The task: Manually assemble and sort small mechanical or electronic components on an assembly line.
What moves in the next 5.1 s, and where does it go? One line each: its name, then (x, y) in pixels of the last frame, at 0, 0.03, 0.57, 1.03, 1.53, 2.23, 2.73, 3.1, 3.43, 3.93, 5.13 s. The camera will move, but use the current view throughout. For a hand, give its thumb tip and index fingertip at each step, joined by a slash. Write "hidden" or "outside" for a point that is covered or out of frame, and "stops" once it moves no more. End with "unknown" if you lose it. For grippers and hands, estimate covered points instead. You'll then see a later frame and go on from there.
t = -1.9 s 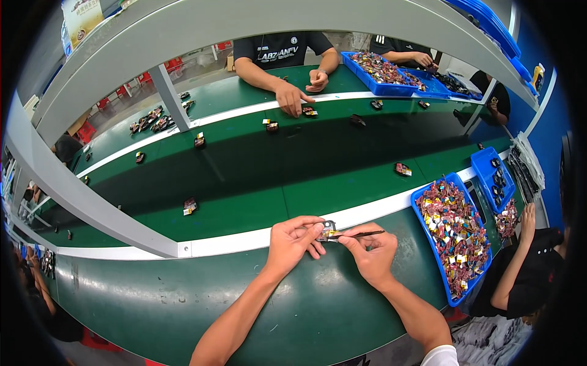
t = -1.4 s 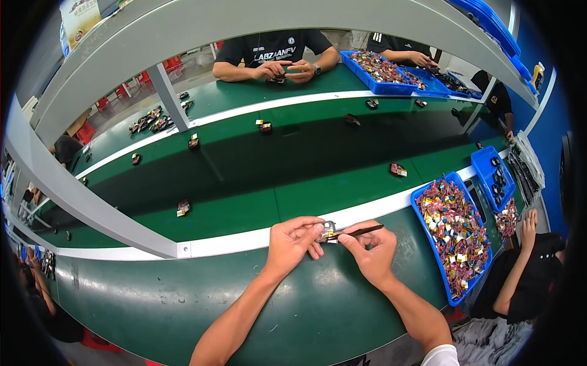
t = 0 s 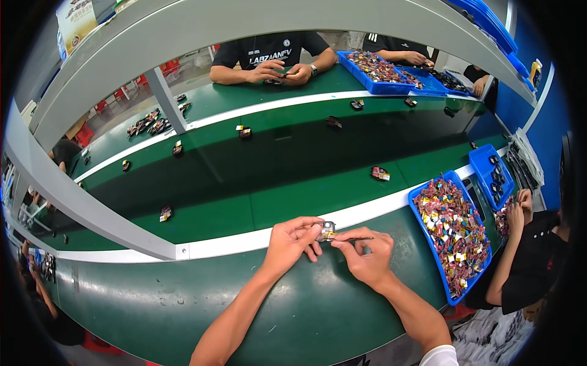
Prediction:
black tweezers: (354, 239) (354, 239) (346, 247) (345, 248) (345, 250) (344, 248) (341, 240) (338, 243) (338, 245) (348, 230) (356, 230)
small black casing with wired battery: (326, 231) (326, 232) (324, 230) (323, 232) (323, 233) (322, 234) (252, 190) (234, 195) stops
small black casing with wired battery: (380, 173) (380, 173) (380, 173) (380, 173) (380, 173) (380, 173) (380, 173) (380, 173) (345, 189) (321, 240) (313, 236)
left hand: (319, 227)/(324, 222) (319, 228)/(324, 222) (321, 229)/(321, 223) (321, 231)/(321, 226) (321, 228)/(320, 228) (319, 231)/(321, 227) (256, 190)/(252, 187) (302, 178)/(301, 174) (333, 178)/(325, 177) (308, 211)/(305, 209) (320, 227)/(319, 223)
right hand: (337, 240)/(341, 240) (337, 240)/(341, 240) (334, 242)/(336, 244) (334, 245)/(335, 246) (334, 245)/(333, 247) (333, 244)/(333, 247) (334, 241)/(338, 239) (329, 243)/(333, 241) (328, 244)/(331, 242) (334, 234)/(338, 230) (342, 232)/(347, 229)

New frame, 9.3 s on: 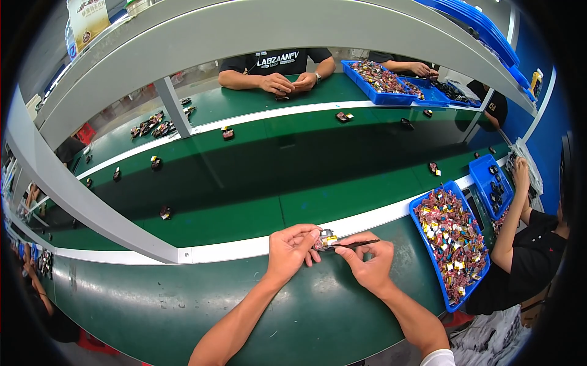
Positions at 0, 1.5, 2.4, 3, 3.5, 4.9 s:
black tweezers: (357, 244) (347, 257) (344, 245) (346, 240) stops
small black casing with wired battery: (326, 240) (325, 241) (245, 208) (220, 213) stops
small black casing with wired battery: (434, 168) (434, 168) (434, 168) (434, 168) (434, 168) (290, 260)
left hand: (316, 231)/(321, 231) (323, 239)/(324, 236) (250, 205)/(247, 202) (297, 181)/(298, 177) (398, 173)/(397, 166) (293, 241)/(290, 238)
right hand: (339, 247)/(343, 242) (336, 253)/(335, 255) (335, 244)/(340, 242) (336, 241)/(341, 238) (337, 239)/(342, 234) (340, 243)/(342, 239)

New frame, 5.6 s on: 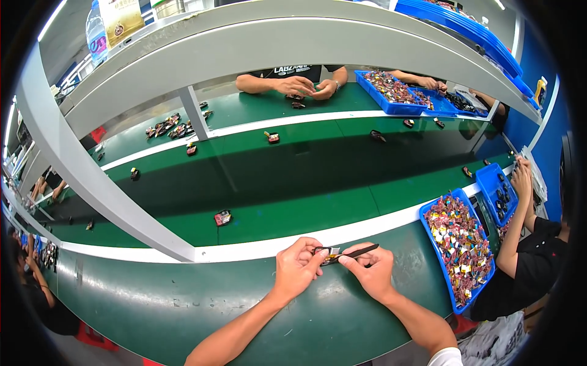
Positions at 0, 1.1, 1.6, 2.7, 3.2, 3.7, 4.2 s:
black tweezers: (355, 253) (360, 255) (358, 257) (352, 271) (351, 265) (348, 259) (354, 257)
small black casing with wired battery: (327, 255) (332, 254) (332, 254) (329, 255) (316, 244) (258, 227) (258, 227)
left hand: (325, 251)/(321, 247) (322, 251)/(324, 246) (321, 251)/(324, 246) (325, 256)/(324, 247) (313, 242)/(311, 236) (293, 250)/(293, 235) (336, 268)/(335, 263)
right hand: (343, 257)/(346, 252) (344, 259)/(347, 254) (342, 260)/(345, 256) (337, 269)/(339, 267) (338, 263)/(342, 264) (339, 261)/(344, 258) (343, 261)/(348, 257)

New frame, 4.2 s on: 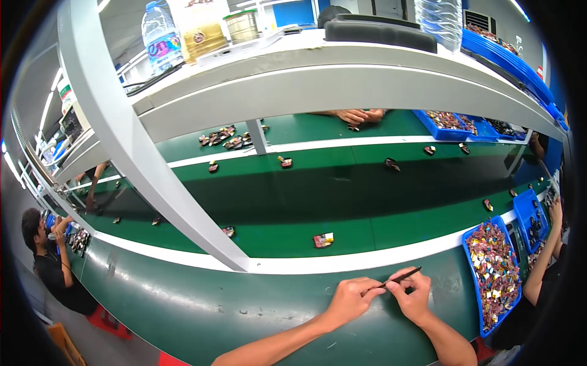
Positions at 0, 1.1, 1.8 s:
black tweezers: (399, 278) (391, 275) (388, 274)
right hand: (389, 281)/(393, 278) (383, 281)/(385, 277) (380, 279)/(382, 275)

